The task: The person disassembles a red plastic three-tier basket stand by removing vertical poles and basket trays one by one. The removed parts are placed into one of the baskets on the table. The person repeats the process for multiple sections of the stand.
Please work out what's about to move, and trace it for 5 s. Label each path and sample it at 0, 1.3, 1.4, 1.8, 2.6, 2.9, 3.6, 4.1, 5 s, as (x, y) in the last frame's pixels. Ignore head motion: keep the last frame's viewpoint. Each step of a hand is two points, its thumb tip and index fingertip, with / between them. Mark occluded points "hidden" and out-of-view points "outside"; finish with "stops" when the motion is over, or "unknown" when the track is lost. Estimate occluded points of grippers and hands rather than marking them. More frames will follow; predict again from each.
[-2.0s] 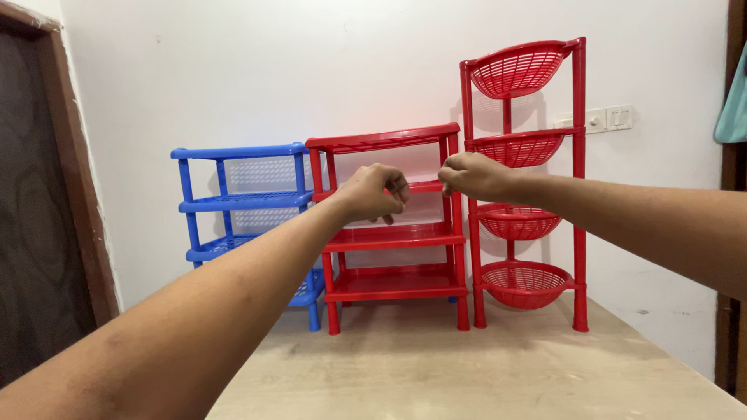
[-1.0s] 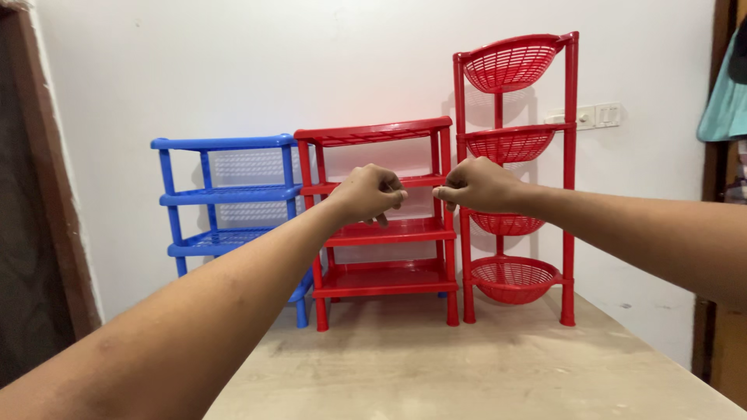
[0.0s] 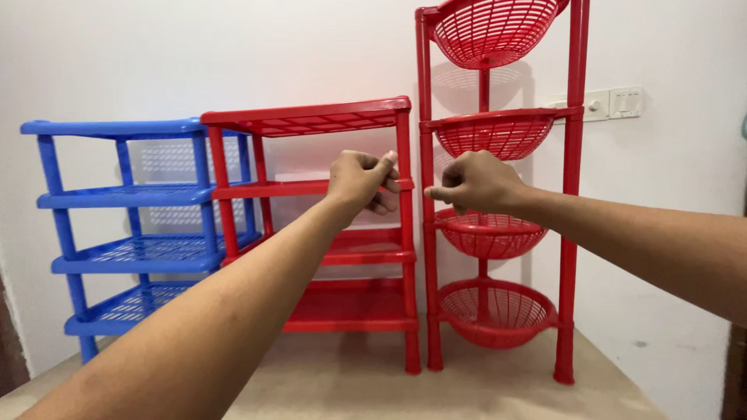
red tiered basket stand: (495, 228) (497, 226) (490, 228) (473, 244) (478, 252) (469, 250) (439, 224) (430, 226) (431, 229)
round red basket tray: (493, 26) (481, 47) (476, 44) (458, 46) (455, 34) (445, 30) (424, 8) (417, 6) (419, 14)
red plastic pole: (483, 87) (468, 91) (457, 89) (447, 88) (422, 85) (413, 100) (391, 86) hidden hidden
red plastic pole: (424, 68) (420, 69) (416, 67) (415, 65) (393, 57) (370, 50) (362, 30) (369, 34) (368, 37)
red plastic pole: (578, 49) (579, 65) (574, 61) (557, 54) (563, 53) (555, 51) (533, 31) (515, 23) (518, 29)
left hand: (391, 156)/(393, 178) (419, 161)/(405, 158) (421, 165)/(401, 157) (428, 166)/(413, 150) (413, 122)/(357, 102) (400, 94)/(376, 94) (390, 93)/(387, 97) (393, 99)/(392, 102) (398, 98)/(388, 108)
right hand: (433, 197)/(455, 203) (488, 130)/(483, 113) (490, 128)/(485, 112) (498, 127)/(493, 109) (423, 56)/(429, 58) (354, 38)/(362, 45) (337, 16)/(347, 26) (333, 19)/(355, 26) (338, 41)/(361, 37)

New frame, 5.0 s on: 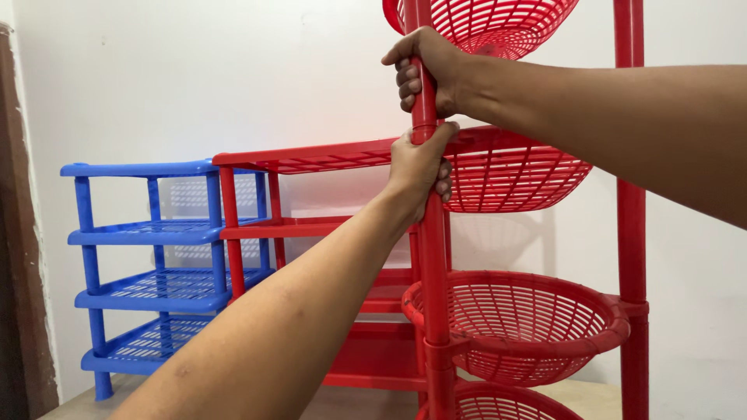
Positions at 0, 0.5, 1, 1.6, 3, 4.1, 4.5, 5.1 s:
red tiered basket stand: (519, 315) (533, 316) (511, 311) (510, 311) (535, 321) (445, 308) (449, 317) (455, 321)
round red basket tray: (490, 23) (497, 26) (487, 25) (482, 16) (502, 25) (422, 24) (419, 21) (412, 25)
red plastic pole: hidden hidden hidden hidden (459, 92) hidden hidden (518, 94)
red plastic pole: (421, 58) (423, 59) (427, 52) (423, 54) (420, 62) (333, 84) (326, 79) (347, 81)
red plastic pole: (629, 35) (654, 40) (612, 36) (616, 36) (662, 39) (492, 51) (490, 52) (486, 49)
left hand: (458, 126)/(444, 139) (472, 123)/(449, 142) (476, 128)/(448, 143) (472, 127)/(449, 145) (441, 134)/(440, 167) (456, 102)/(396, 94) (523, 128)/(478, 151) (521, 127)/(479, 148)
right hand: (386, 63)/(414, 58) (388, 41)/(414, 54) (415, 81)/(423, 79) (386, 45)/(417, 64) (616, 31)/(643, 45) outside/(475, 30) (448, 3)/(474, 25) outside/(489, 1)

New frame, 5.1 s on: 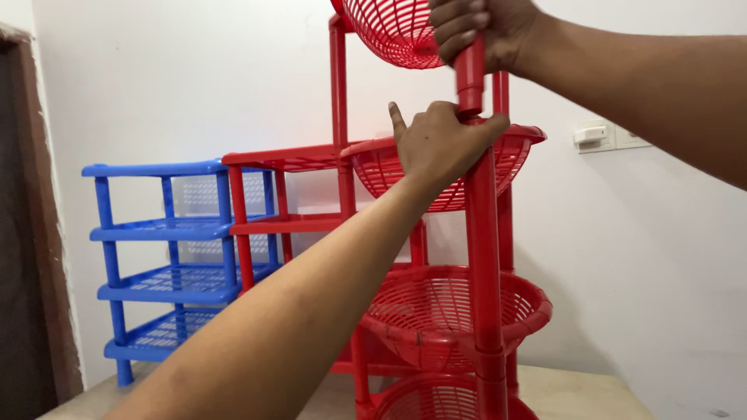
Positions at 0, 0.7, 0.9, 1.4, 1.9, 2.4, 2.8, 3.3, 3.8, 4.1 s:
red tiered basket stand: (444, 309) (458, 319) (454, 315) (450, 311) (449, 311) (424, 307) (409, 305) (388, 310) (397, 311) (399, 313)
round red basket tray: (397, 29) (395, 33) (401, 36) (406, 34) (421, 39) (401, 41) (382, 42) (369, 55) stops
red plastic pole: (501, 91) (504, 94) (500, 94) (496, 73) (535, 66) (526, 64) (507, 62) (467, 72) (474, 75) (475, 75)
red plastic pole: (338, 84) (339, 83) (337, 87) (335, 88) (372, 95) (382, 91) (393, 91) (406, 93) (411, 78) (408, 80)
red plastic pole: (469, 49) (456, 54) (452, 57) (445, 57) (356, 72) (306, 72) (272, 80) (263, 94) stops
left hand: (503, 123)/(466, 144) (503, 134)/(401, 141) (499, 142)/(423, 160) (488, 155)/(478, 179) (402, 175)/(380, 190) (341, 158)/(331, 180) (301, 164)/(283, 200) (352, 129)/(330, 113) (505, 141)/(437, 140) (505, 142)/(435, 141)
right hand: outside/(470, 4) outside/(441, 2) outside/(456, 18) (514, 93)/(529, 103) (526, 96)/(537, 109) (510, 90)/(514, 107) (478, 79)/(491, 91) (446, 29)/(449, 60) (450, 38)/(460, 57) (451, 40)/(466, 54)

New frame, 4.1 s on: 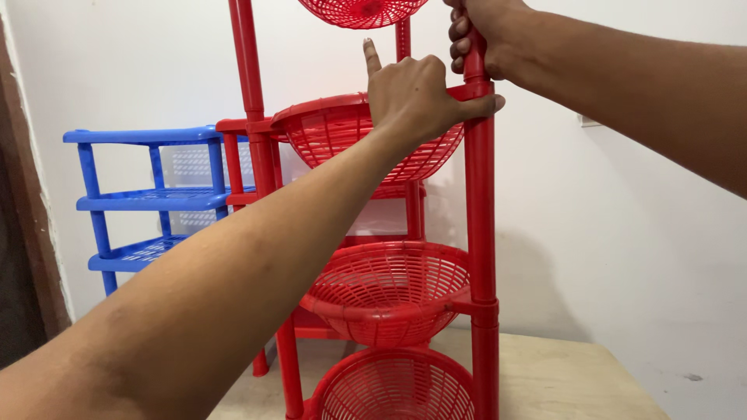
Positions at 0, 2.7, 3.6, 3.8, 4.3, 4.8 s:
red tiered basket stand: (388, 286) (368, 274) stops
round red basket tray: (363, 12) hidden (534, 255) (528, 340) (509, 396) (497, 388)
red plastic pole: (474, 35) (589, 52) (639, 217) (613, 264) (574, 308) (572, 304)
red plastic pole: (403, 40) (568, 4) (620, 280) (606, 343) (571, 370) (551, 367)
red plastic pole: (246, 52) (388, 24) (554, 390) outside outside outside
left hand: (503, 108)/(430, 108) (392, 44)/outside (495, 328)/(475, 306) (473, 299)/(447, 306) (478, 287)/(458, 311) (471, 284)/(454, 281)
right hand: outside/(465, 11) outside (653, 246)/(668, 245) (635, 291)/(648, 289) (589, 341)/(611, 334) (534, 328)/(545, 335)

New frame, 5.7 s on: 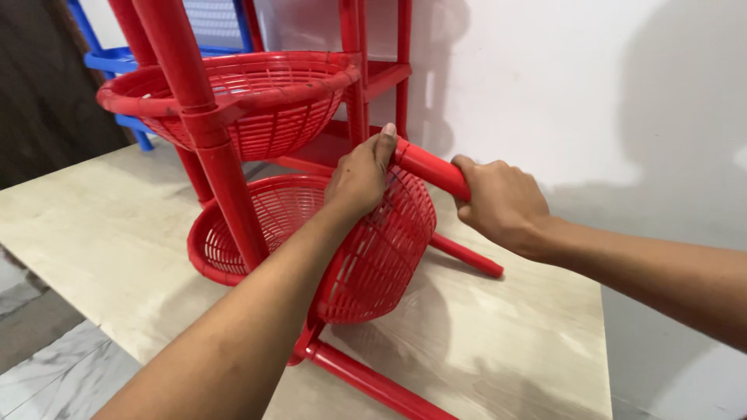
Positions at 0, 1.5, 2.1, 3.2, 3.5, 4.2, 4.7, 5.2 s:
round red basket tray: (376, 251) (371, 251) (372, 245) (369, 246) (364, 244) (366, 255) (369, 248) (374, 206)
red plastic pole: (461, 183) (530, 225) (497, 202) (525, 322) (466, 338) stops
red plastic pole: (465, 254) (461, 257) (459, 254) (473, 257) (465, 253) (488, 228) (471, 165) (485, 73)
red plastic pole: (385, 388) (376, 390) (390, 388) (394, 401) (394, 398) (409, 413) (440, 379) (477, 294)
left hand: (390, 124)/(392, 149) (376, 123)/(380, 150) (380, 121)/(387, 145) (368, 126)/(368, 140) (359, 126)/(362, 141) (300, 170)/(345, 177) (271, 172)/(369, 196) (303, 110)/(396, 147)
right hand: (462, 202)/(460, 186) (465, 203)/(485, 227) (464, 204)/(497, 204) (520, 320)/(521, 299) (491, 355)/(480, 309) (490, 235)/(500, 237) (505, 178)/(507, 171) (525, 93)/(528, 66)

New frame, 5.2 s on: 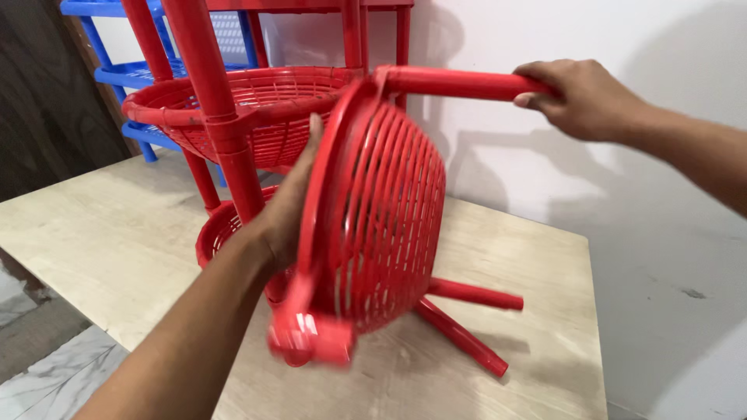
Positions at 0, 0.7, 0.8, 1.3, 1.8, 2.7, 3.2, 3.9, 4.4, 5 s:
round red basket tray: (373, 210) (393, 272) (392, 274) (387, 274) (375, 273) (371, 264) (371, 264) (370, 266) stops
red plastic pole: (479, 85) (467, 142) (460, 146) (452, 157) (443, 157) (465, 159) (478, 166) (480, 167) (471, 162) (475, 182)
red plastic pole: (473, 294) (477, 252) (479, 257) (473, 252) (458, 255) (452, 248) (458, 253) (458, 254) (452, 249) (460, 250)
left hand: (307, 119)/(394, 154) (371, 130)/(366, 146) (373, 135)/(374, 148) (362, 130)/(370, 159) (355, 130)/(360, 160) (357, 125)/(362, 154) (361, 125)/(363, 149) (359, 128)/(361, 153) (354, 127)/(359, 155) (351, 129)/(358, 156)
right hand: (516, 104)/(518, 79) (488, 165)/(508, 132) (483, 175)/(508, 153) (456, 182)/(483, 170) (445, 176)/(479, 172) (441, 151)/(472, 166) (448, 199)/(457, 198) (438, 136)/(466, 188) (439, 181)/(483, 165) (438, 189)/(464, 218)

